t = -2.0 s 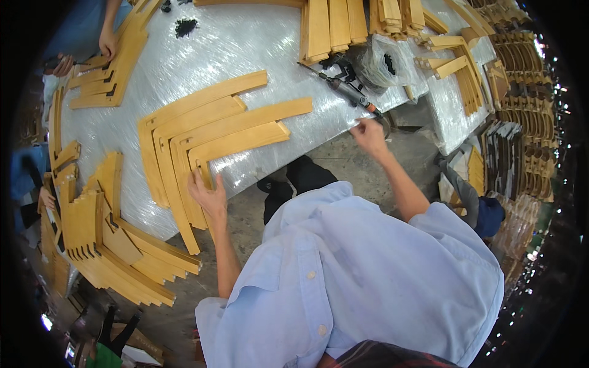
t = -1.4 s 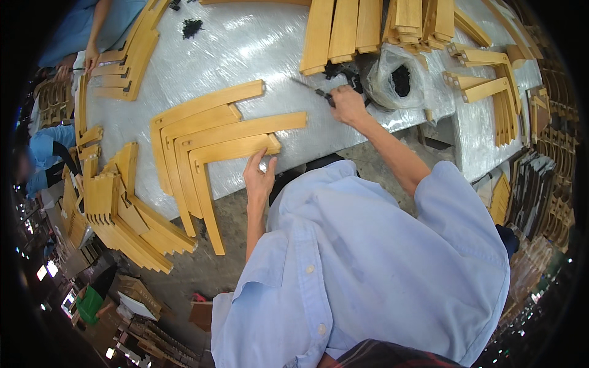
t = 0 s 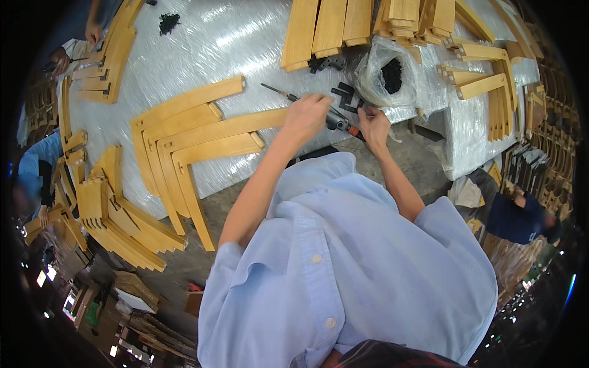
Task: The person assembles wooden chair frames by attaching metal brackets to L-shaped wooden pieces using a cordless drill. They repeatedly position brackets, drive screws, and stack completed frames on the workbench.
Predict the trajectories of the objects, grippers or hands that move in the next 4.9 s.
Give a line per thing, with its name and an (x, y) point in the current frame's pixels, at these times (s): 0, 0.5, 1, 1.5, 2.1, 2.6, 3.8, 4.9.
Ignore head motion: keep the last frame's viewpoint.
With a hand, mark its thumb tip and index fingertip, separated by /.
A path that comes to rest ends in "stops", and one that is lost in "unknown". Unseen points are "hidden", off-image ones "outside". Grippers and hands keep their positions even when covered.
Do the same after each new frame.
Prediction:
black metal L-bracket: (350, 107) (358, 112) (356, 112) hidden hidden (239, 102) (187, 153) (189, 154)
black metal L-bracket: hidden hidden hidden hidden hidden (225, 144) (185, 213) (173, 179)
black metal L-bracket: hidden hidden hidden hidden hidden (226, 142) (185, 211) (174, 177)
black metal L-bracket: hidden hidden hidden hidden hidden (227, 142) (186, 209) (175, 177)
left hand: (325, 111)/(329, 103) (335, 96)/(339, 92) (335, 94)/(337, 89) (340, 98)/(339, 91) (351, 97)/(347, 93) (227, 147)/(223, 139) (182, 213)/(185, 206) (171, 181)/(173, 175)
right hand: (360, 111)/(367, 110) (354, 113)/(360, 110) (354, 114)/(359, 110) (349, 104)/(355, 103) (348, 97)/(349, 92) (243, 101)/(240, 93) (189, 148)/(186, 148) (193, 154)/(194, 148)

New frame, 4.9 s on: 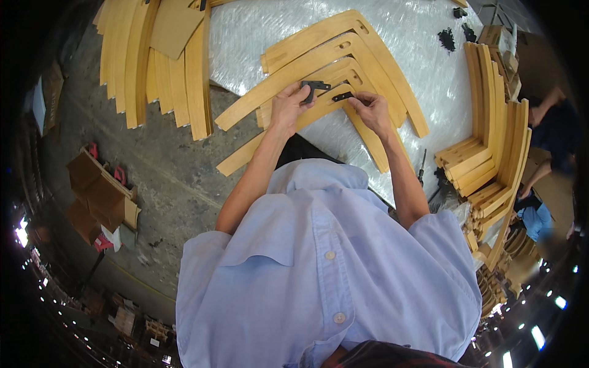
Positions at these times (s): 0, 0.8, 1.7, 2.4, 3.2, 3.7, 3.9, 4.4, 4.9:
black metal L-bracket: (313, 88) (362, 81) (346, 79) stops
black metal L-bracket: (313, 88) (320, 86) (328, 79) (349, 52) stops
black metal L-bracket: (313, 88) (320, 87) (325, 80) (320, 72) (365, 25) (353, 26) (353, 26) (351, 29) (357, 29)
left hand: (307, 87)/(310, 84) (322, 87)/(322, 84) (323, 80)/(329, 78) (316, 71)/(320, 72) (323, 69)/(327, 69) (296, 87)/(302, 88) (297, 86)/(303, 87) (293, 88)/(299, 87) (314, 124)/(317, 122)
right hand: (348, 103)/(349, 98) (350, 76)/(356, 72) (350, 79)/(353, 74) (360, 50)/(362, 52) (359, 26)/(363, 22) (359, 31)/(360, 25) (361, 32)/(363, 27) (360, 35)/(367, 27) (378, 190)/(382, 187)

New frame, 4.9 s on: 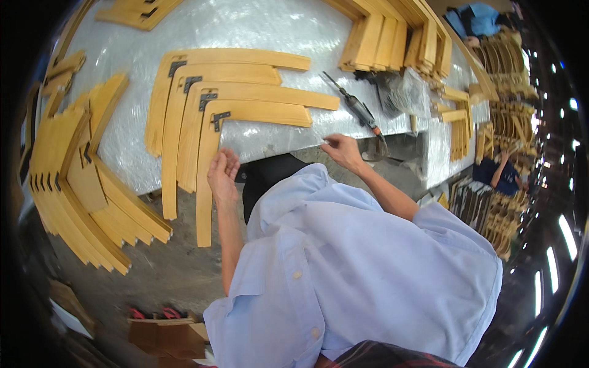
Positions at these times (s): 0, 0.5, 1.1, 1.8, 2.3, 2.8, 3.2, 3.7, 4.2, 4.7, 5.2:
grey and orange power drill: (359, 109) (359, 109) (359, 109) (359, 109) (359, 109) (359, 109) (346, 112) (360, 116) (307, 107) (303, 67) (294, 45)
handful of black screws: hidden hidden hidden hidden (410, 92) (356, 100) (325, 135) hidden hidden hidden hidden
left hand: (220, 155)/(224, 150) (257, 156)/(257, 153) (332, 114)/(330, 114) (338, 107)/(333, 107) (360, 91)/(357, 93) (352, 87)/(360, 87) (324, 116)/(328, 118) (331, 92)/(338, 119) (261, 111)/(285, 129) (229, 142)/(251, 148) (249, 158)/(256, 153)
right hand: (322, 143)/(325, 138) (400, 91)/(402, 87) (385, 106)/(384, 96) (390, 109)/(387, 102) (409, 92)/(406, 88) (376, 113)/(375, 103) (358, 128)/(358, 114) (382, 127)/(376, 112) (317, 162)/(316, 124) (257, 83)/(249, 47) (267, 51)/(259, 41)

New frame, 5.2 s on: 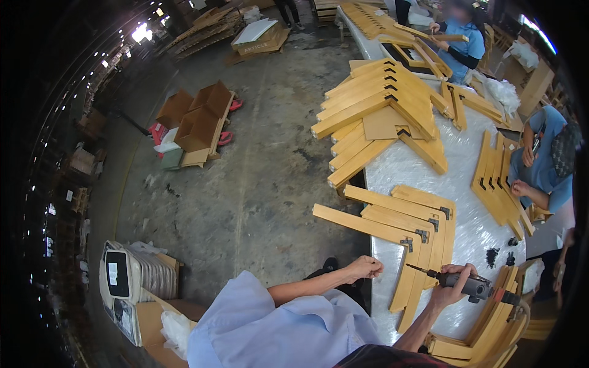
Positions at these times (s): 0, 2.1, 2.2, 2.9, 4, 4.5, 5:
grey and orange power drill: (467, 284) (437, 305) (439, 304) (450, 286) (445, 274) stops
handful of black screws: hidden (396, 266) (396, 266) (386, 249) hidden hidden hidden
left hand: (382, 264)/(383, 270) (405, 256)/(409, 257) (406, 255)/(410, 256) (396, 241)/(399, 246) (404, 247)/(406, 242) stops
right hand: (466, 269)/(470, 265) (438, 289)/(445, 286) (439, 288)/(446, 285) (449, 275)/(456, 272) (439, 262)/(448, 260) (437, 260)/(446, 259) (435, 261)/(443, 260)

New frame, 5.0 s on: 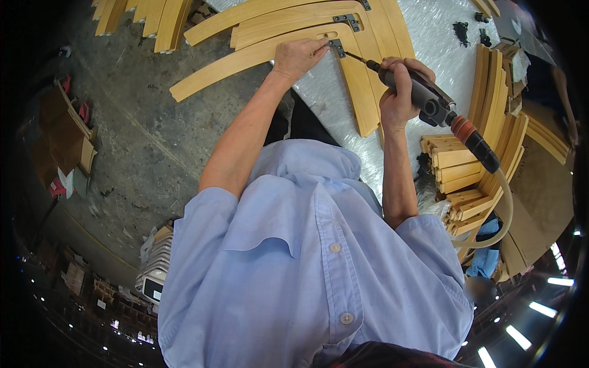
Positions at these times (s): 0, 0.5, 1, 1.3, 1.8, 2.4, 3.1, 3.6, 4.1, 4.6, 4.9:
grey and orange power drill: (421, 93) (415, 92) (412, 97) (412, 96) (398, 77) (398, 72) (404, 75) (442, 93) (450, 101) stops
handful of black screws: hidden hidden hidden hidden hidden hidden hidden (327, 58) (336, 55) (335, 58) (339, 59)
left hand: (327, 49)/(327, 41) (327, 49)/(328, 42) (328, 49)/(327, 42) (328, 49)/(327, 42) (328, 49)/(327, 42) (329, 50)/(328, 43) (325, 44)/(322, 40) (328, 40)/(338, 45) (339, 40)/(348, 43) (343, 38)/(347, 44) (346, 36)/(350, 44)
right hand: (398, 66)/(411, 62) (391, 67)/(403, 61) (388, 71)/(401, 67) (388, 68)/(402, 65) (365, 53)/(379, 46) (363, 52)/(373, 45) (373, 52)/(389, 44) (415, 61)/(432, 55) (427, 71)/(442, 63) (431, 74)/(444, 65) (431, 76)/(444, 67)

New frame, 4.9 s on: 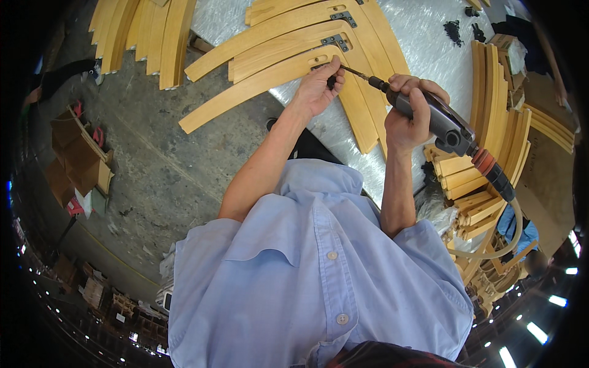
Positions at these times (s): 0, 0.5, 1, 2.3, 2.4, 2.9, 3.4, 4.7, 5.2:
grey and orange power drill: (438, 119) (444, 122) (447, 113) (425, 91) (422, 89) (412, 83) (411, 84) (395, 49) (395, 50)
left hand: (334, 58)/(341, 66) (339, 56)/(346, 61) (333, 45)/(325, 45) (329, 45)/(325, 40) (329, 46)/(325, 40) (329, 45)/(325, 41) (329, 45)/(325, 40) (330, 45)/(327, 42) (317, 42)/(325, 45)
right hand: (414, 93)/(427, 81) (427, 95)/(438, 86) (430, 85)/(444, 78) (401, 64)/(416, 58) (397, 63)/(412, 57) (389, 58)/(402, 53) (388, 59)/(401, 55) (362, 34)/(371, 29) (365, 36)/(374, 29)

